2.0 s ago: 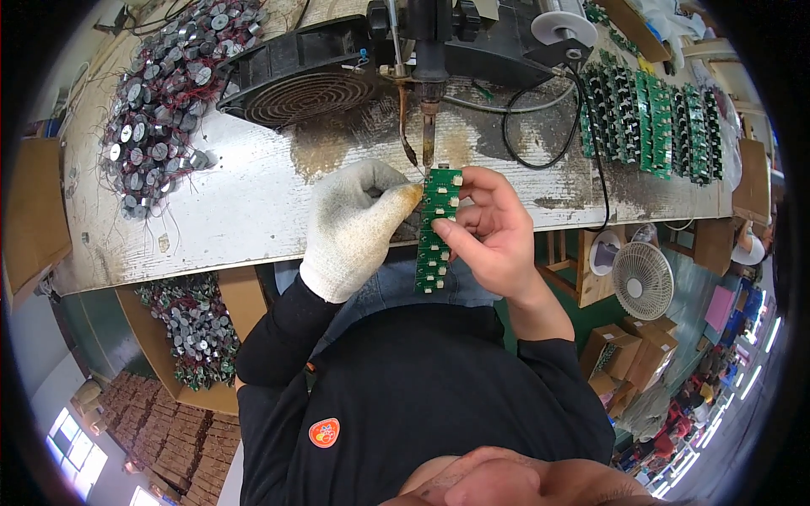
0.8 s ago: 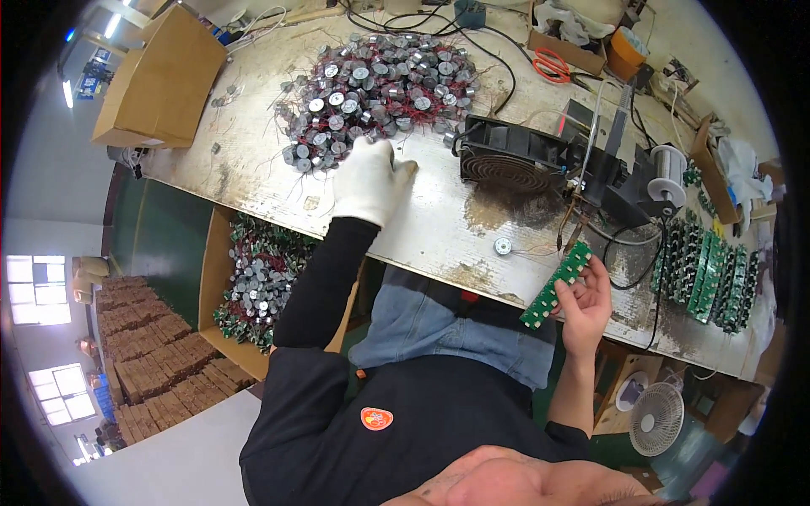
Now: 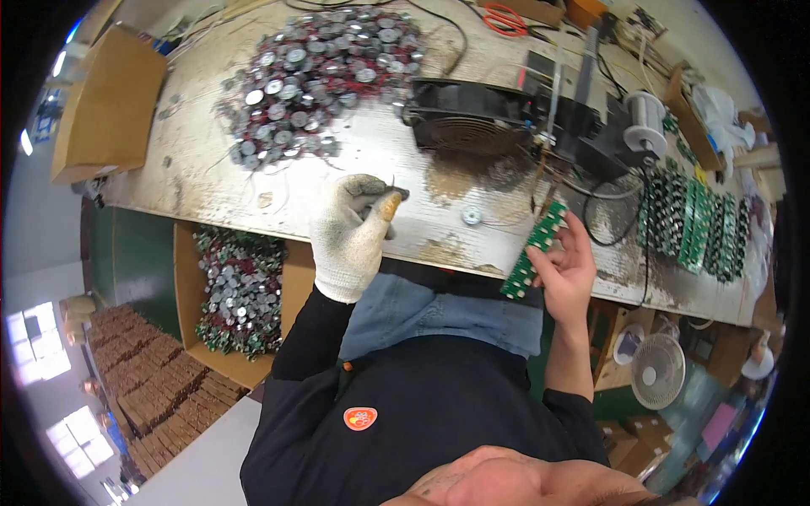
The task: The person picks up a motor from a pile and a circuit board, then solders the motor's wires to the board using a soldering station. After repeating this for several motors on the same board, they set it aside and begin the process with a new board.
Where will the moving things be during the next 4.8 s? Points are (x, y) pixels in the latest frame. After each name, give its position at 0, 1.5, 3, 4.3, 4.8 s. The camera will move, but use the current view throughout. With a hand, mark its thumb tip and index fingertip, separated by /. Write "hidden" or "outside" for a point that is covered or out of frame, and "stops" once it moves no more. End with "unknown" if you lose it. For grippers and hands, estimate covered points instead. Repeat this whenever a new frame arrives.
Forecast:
small silver motor with wires: (399, 194) hidden hidden (458, 209) (458, 209)
left hand: (391, 198)/(377, 186) (516, 240)/(505, 238) (511, 233)/(502, 237) (315, 180)/(293, 158) (331, 146)/(318, 133)
right hand: (534, 251)/(561, 211) (530, 268)/(553, 215) (523, 274)/(546, 222) (537, 254)/(558, 212) (538, 256)/(558, 213)

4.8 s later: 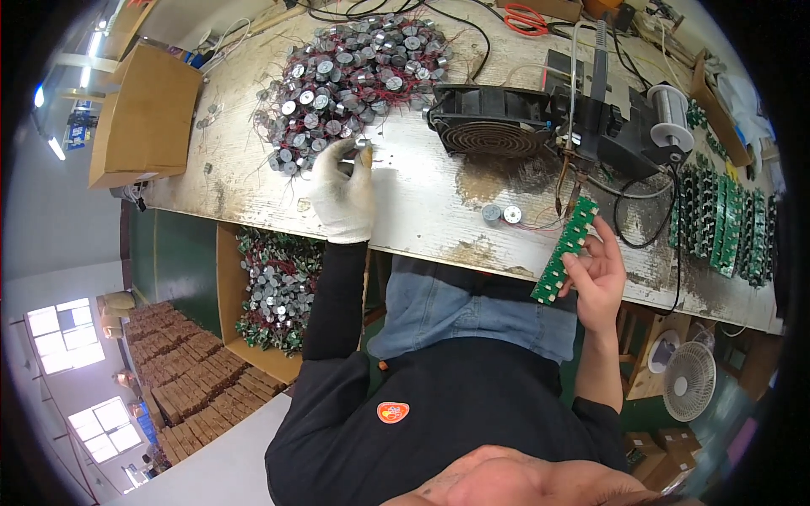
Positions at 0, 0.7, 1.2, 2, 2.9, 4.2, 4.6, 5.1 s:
small silver motor with wires: (362, 144) (428, 183) (485, 207) hidden (494, 204) (492, 204) (509, 211) (509, 211)
small silver motor with wires: hidden hidden (464, 218) hidden hidden hidden (481, 219) (481, 219)
left hand: (367, 153)/(353, 141) (424, 197)/(420, 186) (529, 244)/(524, 243) (538, 229)/(534, 231) (539, 234)/(529, 238) (541, 235)/(533, 240) (444, 234)/(428, 207) (492, 225)/(475, 188)
right hand: (570, 259)/(590, 215) (568, 260)/(590, 215) (555, 270)/(582, 219) unknown

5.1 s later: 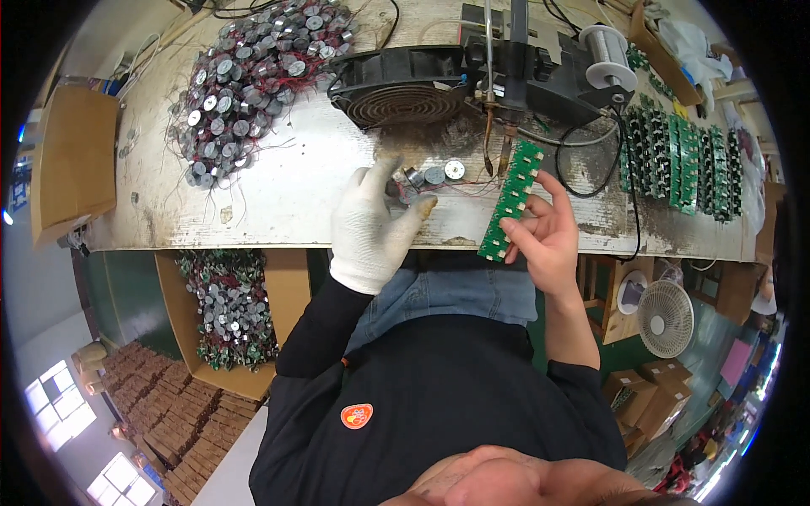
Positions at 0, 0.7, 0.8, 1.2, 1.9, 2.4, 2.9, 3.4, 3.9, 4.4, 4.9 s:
green circuit board strip: (511, 201) (508, 200) (504, 199) (501, 199) (502, 198) (505, 186) stops
small silver motor with wires: (406, 194) (417, 184) (393, 177) (399, 204) hidden hidden hidden hidden hidden hidden hidden
left hand: (421, 198)/(396, 162) (362, 164)/(379, 149) (346, 151)/(357, 141) (369, 158)/(385, 157) (433, 224)/(435, 217) (472, 222)/(470, 214) (480, 228)/(479, 218) (478, 234)/(478, 224) (479, 227)/(475, 219) (476, 205)/(474, 206) (476, 198)/(472, 206)

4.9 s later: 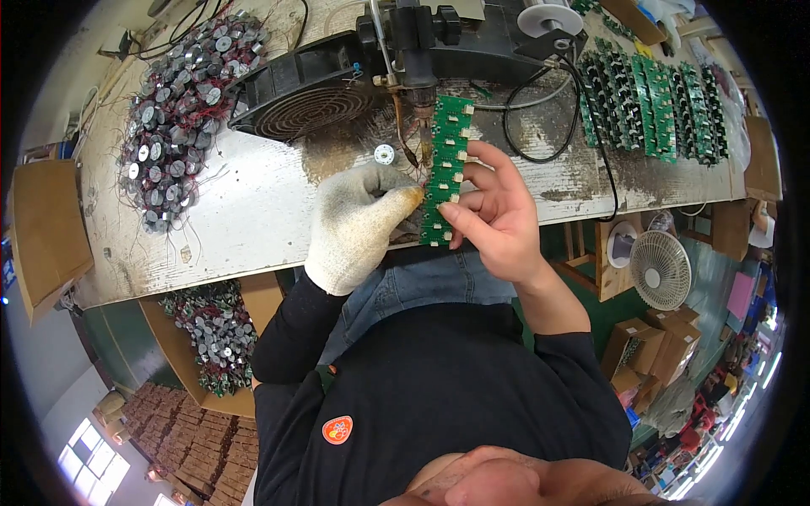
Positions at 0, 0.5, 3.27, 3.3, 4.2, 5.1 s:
green circuit board strip: (445, 171) (445, 177) (470, 142) (466, 142) (460, 140) (461, 137)
left hand: (415, 191)/(415, 198) (415, 193)/(415, 196) (236, 185)/(220, 176) (220, 187)/(207, 177) (263, 227)/(259, 196) (230, 182)/(240, 166)
right hand: (452, 211)/(464, 144) (449, 216)/(461, 152) (463, 185)/(482, 124) (462, 185)/(481, 124) (452, 197)/(473, 124) (454, 195)/(476, 123)

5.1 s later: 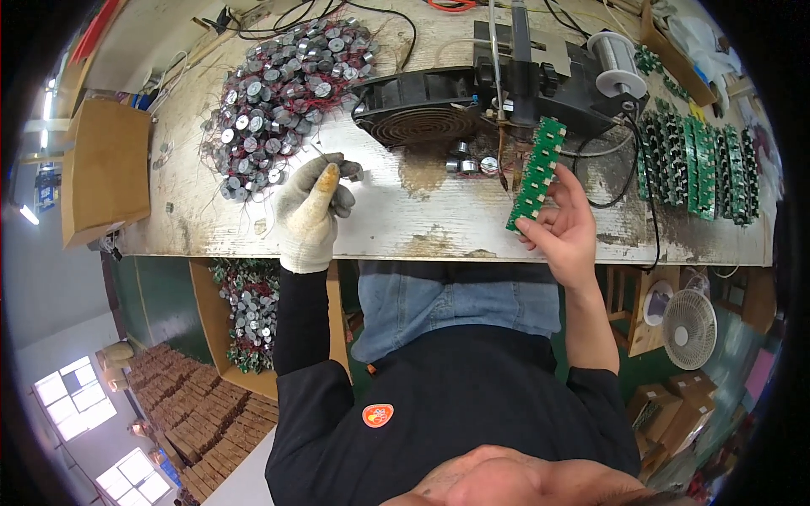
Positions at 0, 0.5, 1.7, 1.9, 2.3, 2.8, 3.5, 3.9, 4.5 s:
green circuit board strip: (537, 175) (531, 184) (530, 182) (529, 183) (527, 190) (529, 188) (535, 178) stops
small silver motor with wires: (352, 170) hidden hidden hidden hidden hidden hidden (435, 166) (435, 166)
left hand: (331, 170)/(339, 158) (453, 215)/(454, 210) (492, 204)/(488, 208) (493, 205)/(489, 209) (493, 211)/(488, 213) (496, 208)/(490, 213) (456, 219)/(448, 175) (317, 155)/(299, 143) (339, 190)/(334, 192)
right hand: (523, 223)/(550, 164) (521, 237)/(544, 174) (518, 239)/(542, 170) (518, 238)/(541, 171) (516, 244)/(540, 177) (517, 244)/(542, 175) (522, 230)/(548, 170) stops

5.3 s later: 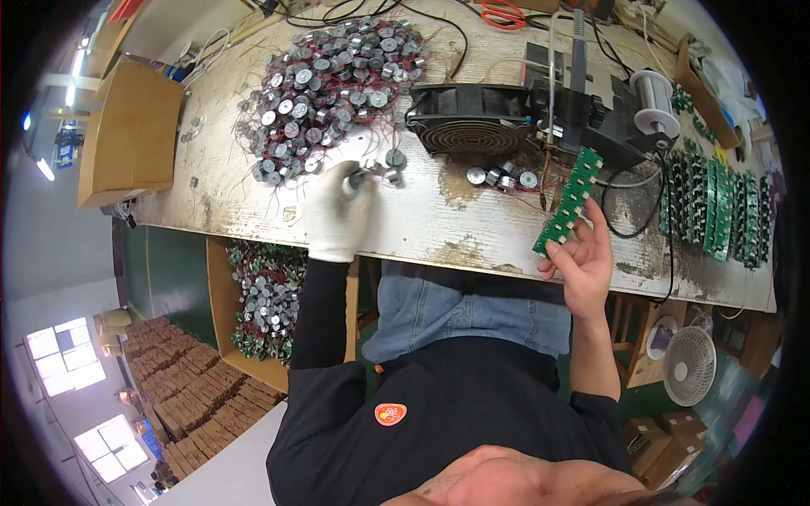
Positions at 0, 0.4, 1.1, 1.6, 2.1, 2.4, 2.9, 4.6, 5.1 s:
small silver motor with wires: (357, 180) (324, 212) (380, 212) (404, 196) hidden hidden hidden hidden hidden
left hand: (364, 182)/(353, 165) (317, 212)/(314, 199) (377, 234)/(386, 195) (389, 189)/(389, 175) (493, 229)/(487, 227) (520, 228)/(518, 232) (524, 221)/(519, 226) (524, 230)/(523, 232) (526, 231)/(521, 234)

